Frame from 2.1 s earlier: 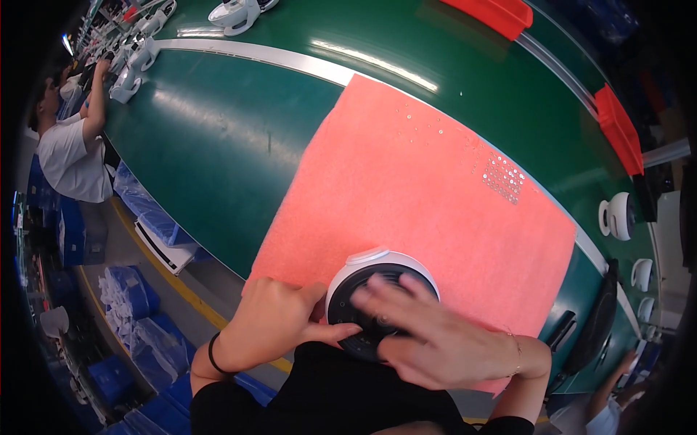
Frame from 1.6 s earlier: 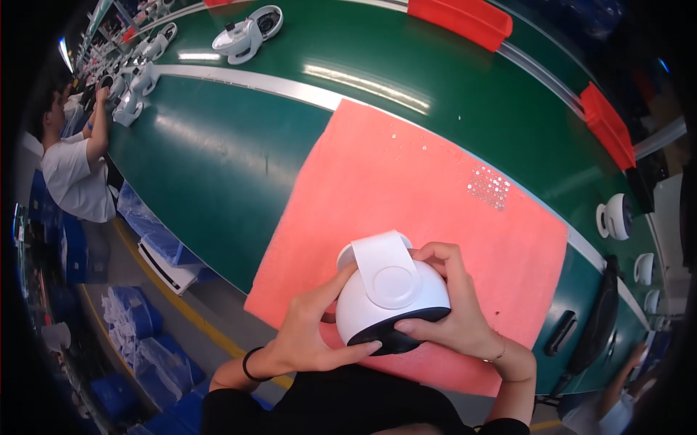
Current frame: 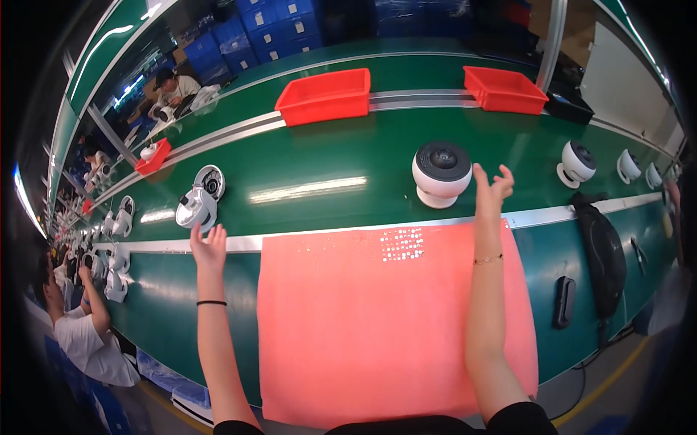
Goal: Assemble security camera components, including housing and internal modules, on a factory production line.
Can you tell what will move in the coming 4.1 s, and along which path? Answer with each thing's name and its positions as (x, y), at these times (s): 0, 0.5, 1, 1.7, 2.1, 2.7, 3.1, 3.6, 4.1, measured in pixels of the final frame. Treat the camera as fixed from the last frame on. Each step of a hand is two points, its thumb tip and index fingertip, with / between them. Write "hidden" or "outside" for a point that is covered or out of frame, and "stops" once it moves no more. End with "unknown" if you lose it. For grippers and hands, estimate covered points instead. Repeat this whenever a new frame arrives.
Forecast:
white dome security camera with black face: (199, 203) (204, 205) (217, 232) (286, 312) (325, 314) (311, 318) stops
left hand: (198, 223)/(203, 226) (189, 220)/(194, 218) (191, 249)/(200, 245) (270, 269)/(288, 272) (265, 348)/(266, 328) (337, 399)/(318, 370) (337, 396)/(317, 371) (336, 392)/(314, 368) (344, 390)/(318, 366)
right hand: (471, 166)/(500, 169) (499, 163)/(513, 160) (366, 220)/(362, 184) (400, 342)/(409, 338) (403, 385)/(399, 366) (391, 386)/(368, 353) (389, 387)/(371, 359) (372, 387)/(358, 358) (372, 378)/(370, 344)

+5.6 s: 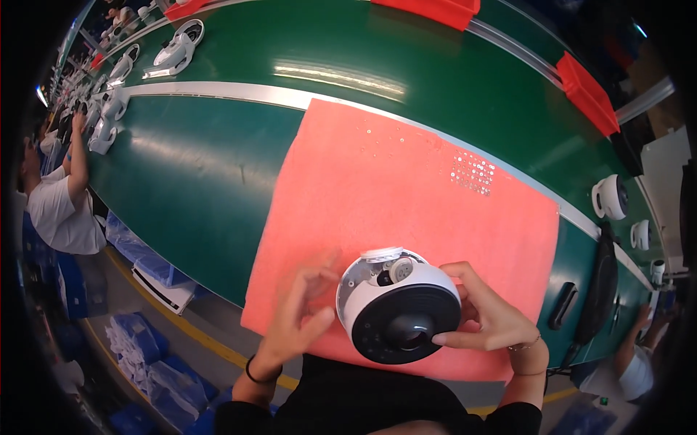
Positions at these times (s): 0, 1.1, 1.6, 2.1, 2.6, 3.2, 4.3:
white dome security camera with black face: (399, 307) (394, 304) (396, 304) (393, 301) (406, 291) (384, 132) (460, 79)
left hand: (344, 315)/(342, 276) (354, 318)/(316, 301) (351, 316)/(316, 298) (351, 312)/(315, 297) (380, 338)/(377, 244) (290, 117)/(336, 103) (263, 61)/(269, 62)
right hand: (436, 345)/(431, 279) (423, 293)/(443, 280) (403, 351)/(384, 330) (398, 352)/(386, 327) (408, 332)/(429, 251) (371, 213)/(442, 111) (340, 224)/(332, 210)

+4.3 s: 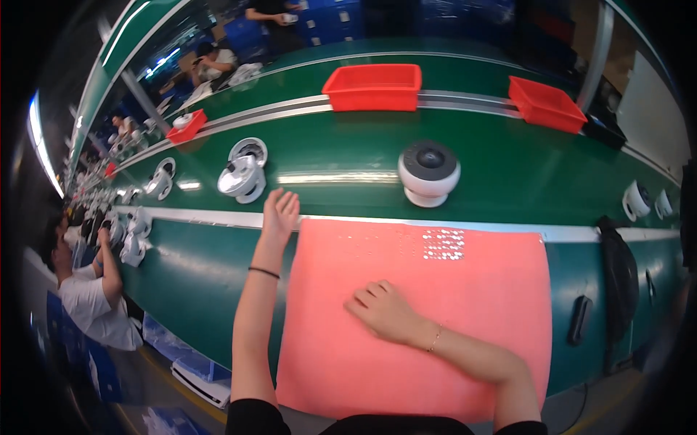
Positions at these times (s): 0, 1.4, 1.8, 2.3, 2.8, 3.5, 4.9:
white dome security camera with black face: (428, 172) (476, 175) (566, 219) (586, 260) stops
white dome security camera with black face: (243, 174) (348, 301) (346, 316) (347, 317) (349, 318) (349, 314) (368, 354)
left hand: (278, 189)/(282, 189) (300, 294)/(322, 281) (308, 304)/(324, 291) (340, 365)/(308, 331) (391, 387)/(320, 345) (382, 377)/(317, 337) (362, 368)/(364, 314)
right hand: (366, 309)/(358, 300) (483, 173)/(477, 175) (575, 224)/(566, 217) (519, 317)/(513, 282) (430, 358)/(417, 358) (436, 362)/(435, 362) (436, 410)/(425, 386)

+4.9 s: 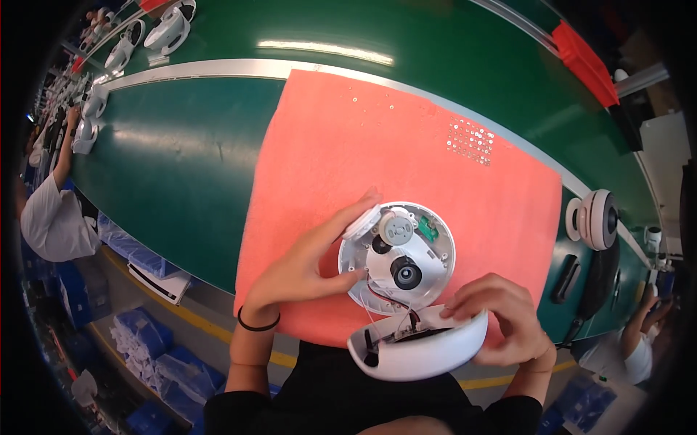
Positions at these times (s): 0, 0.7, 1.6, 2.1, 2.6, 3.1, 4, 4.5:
white dome security camera with black face: (399, 264) (412, 259) (407, 259) (403, 258) (412, 258) (470, 203) (523, 44) (538, 71)
white dome security camera with black face: (170, 27) (170, 27) (170, 27) (170, 27) (170, 27) (170, 27) (170, 27) (267, 1)
left hand: (362, 277)/(376, 199) (351, 305)/(362, 282) (380, 291)/(332, 292) (378, 288)/(331, 290) (382, 283)/(366, 244) (374, 230)/(358, 148) (326, 24)/(324, 38) (249, 21)/(255, 22)
right hand: (459, 349)/(457, 316) (454, 284)/(457, 235) (439, 230)/(462, 230) (419, 305)/(409, 273) (427, 255)/(418, 208) (418, 216)/(448, 125) (467, 48)/(449, 50) (512, 93)/(521, 103)

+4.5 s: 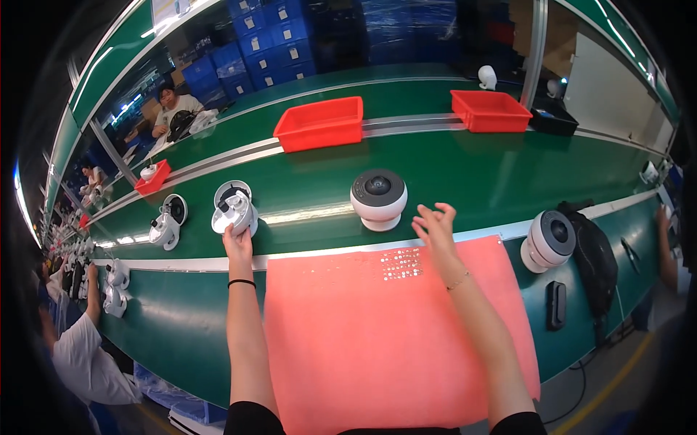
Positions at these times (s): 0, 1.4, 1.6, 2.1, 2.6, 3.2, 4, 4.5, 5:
white dome security camera with black face: (234, 212) (321, 395) (325, 391) (333, 389) (332, 389) (338, 390) (328, 388) (299, 344) (294, 270)
left hand: (228, 222)/(233, 219) (381, 385)/(380, 384) (333, 326)/(345, 320) (338, 425)/(316, 394) (331, 419)/(305, 420) (331, 420)/(306, 418) (332, 413)/(323, 390) (325, 376)/(299, 321) (262, 268)/(284, 249)
right hand: (418, 207)/(435, 206) (384, 429)/(363, 410) (376, 404)/(363, 373) (359, 391)/(362, 370) (353, 373)/(372, 360) (352, 427)/(323, 418) (353, 393)/(342, 359) (328, 361)/(338, 299) (316, 299)/(331, 238)

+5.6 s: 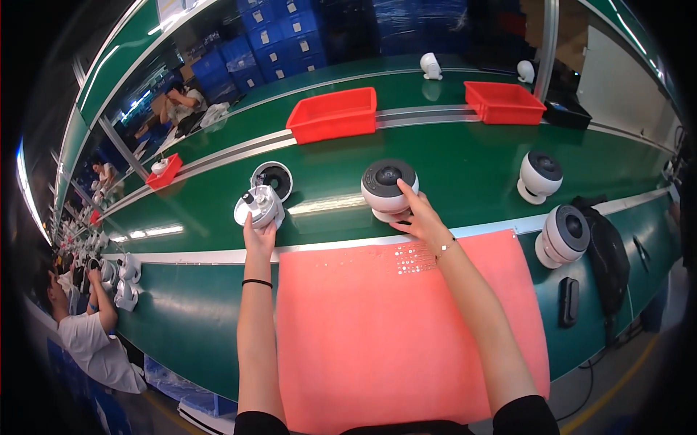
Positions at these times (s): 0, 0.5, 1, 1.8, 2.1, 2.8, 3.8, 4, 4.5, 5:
white dome security camera with black face: (390, 188) (408, 201) stops
white dome security camera with black face: (261, 203) (265, 211) (301, 255) (333, 374) (327, 376) (329, 374) (334, 374) (327, 357) (324, 267) (376, 197)
left hand: (249, 211)/(259, 212) (244, 225)/(251, 221) (259, 244)/(286, 248) (341, 322)/(354, 324) (344, 412)/(330, 405) (358, 412)/(323, 412) (362, 408)/(346, 367) (367, 395)/(332, 339) (276, 274)/(303, 254) (334, 233)/(348, 232)
right hand: (400, 183)/(403, 189) (403, 218)/(415, 180) (402, 273)/(405, 277) (396, 382)/(396, 358) (387, 386)/(386, 364) (381, 362)/(397, 347) (376, 383)/(369, 344) (364, 377)/(365, 320) (335, 311)/(355, 242) (381, 197)/(386, 197)

